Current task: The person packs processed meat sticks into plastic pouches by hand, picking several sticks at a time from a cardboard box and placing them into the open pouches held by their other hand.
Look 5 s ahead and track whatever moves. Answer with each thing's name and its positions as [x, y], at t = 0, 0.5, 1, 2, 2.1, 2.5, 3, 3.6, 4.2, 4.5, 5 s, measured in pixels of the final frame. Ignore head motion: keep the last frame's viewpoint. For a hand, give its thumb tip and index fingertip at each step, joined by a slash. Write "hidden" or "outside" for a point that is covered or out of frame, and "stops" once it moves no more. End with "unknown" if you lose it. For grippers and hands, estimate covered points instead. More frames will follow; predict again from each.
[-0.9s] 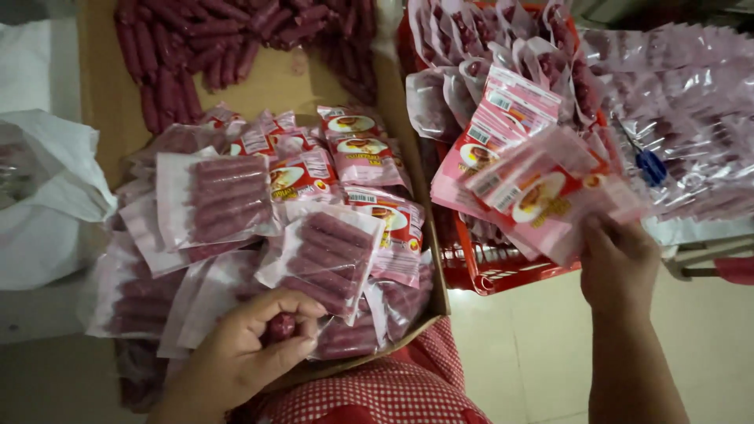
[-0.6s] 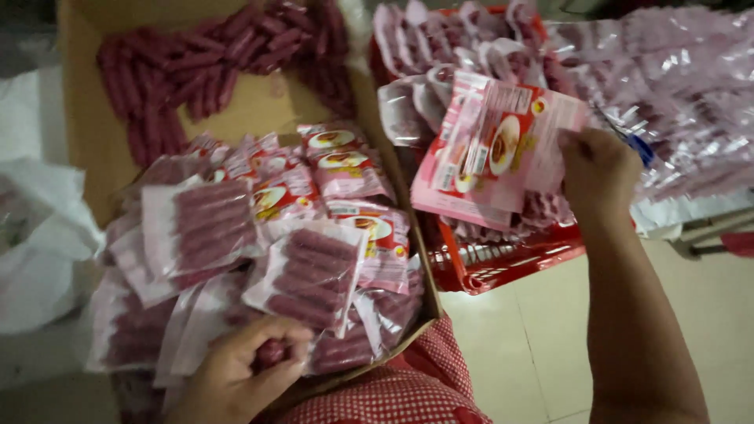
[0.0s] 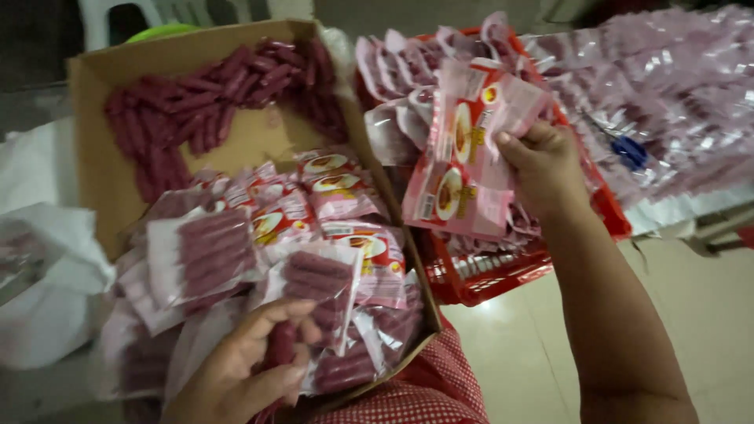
pink printed plastic pouch: [489, 124] [350, 173] [359, 134] [323, 164] [315, 152] [317, 143] [329, 168] [339, 160] stops
single red meat stick: [282, 344] [292, 242] [302, 143] [268, 157] [265, 159] [253, 163] [320, 147] [328, 161] [334, 175] stops
handful of red meat sticks: [207, 127] [207, 127] [207, 127] [207, 127] [207, 127] [207, 127] [207, 127] [207, 124] [206, 121] [218, 137] [220, 100]
left hand: [301, 367]/[310, 308] [346, 200]/[335, 176] [340, 142]/[327, 141] [311, 163]/[304, 149] [296, 150]/[298, 143] [277, 177]/[239, 128] [307, 163]/[313, 134] [233, 85]/[243, 75] [232, 132]/[206, 115] [238, 147]/[221, 132] [235, 118]/[226, 88]
right hand: [494, 136]/[490, 139] [331, 170]/[345, 174] [383, 132]/[385, 114] [337, 149]/[328, 143] [335, 148]/[327, 148] [340, 123]/[332, 112] [321, 128]/[311, 129] [359, 123]/[354, 139] [357, 134]/[352, 142] [359, 136]/[349, 137] [356, 136]/[344, 137]

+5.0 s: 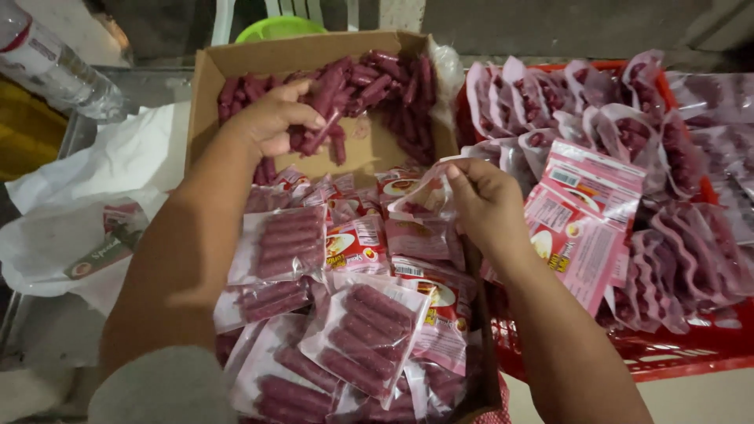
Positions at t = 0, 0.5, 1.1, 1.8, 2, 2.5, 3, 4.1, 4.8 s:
pink printed plastic pouch: [426, 197] [448, 202] [454, 209] [442, 202] [445, 206] [456, 197] [444, 194] [443, 166] [454, 156]
handful of red meat sticks: [320, 111] [419, 190] [432, 214] [414, 196] [421, 199] [431, 190] [443, 194] [441, 193] [449, 175]
left hand: [330, 129]/[328, 94] [399, 216]/[431, 169] [420, 225]/[449, 187] [414, 201]/[418, 173] [430, 211]/[435, 176] [425, 212]/[439, 170] [376, 153]/[379, 133] [435, 193]/[442, 175] [422, 203]/[445, 126]
right hand: [452, 171]/[438, 169] [457, 166]/[444, 170] [468, 160]/[451, 165] [461, 163]/[448, 166] [453, 167]/[440, 168] [475, 160]/[458, 161] [475, 155]/[458, 166] [481, 160]/[478, 133] [466, 183]/[447, 150]

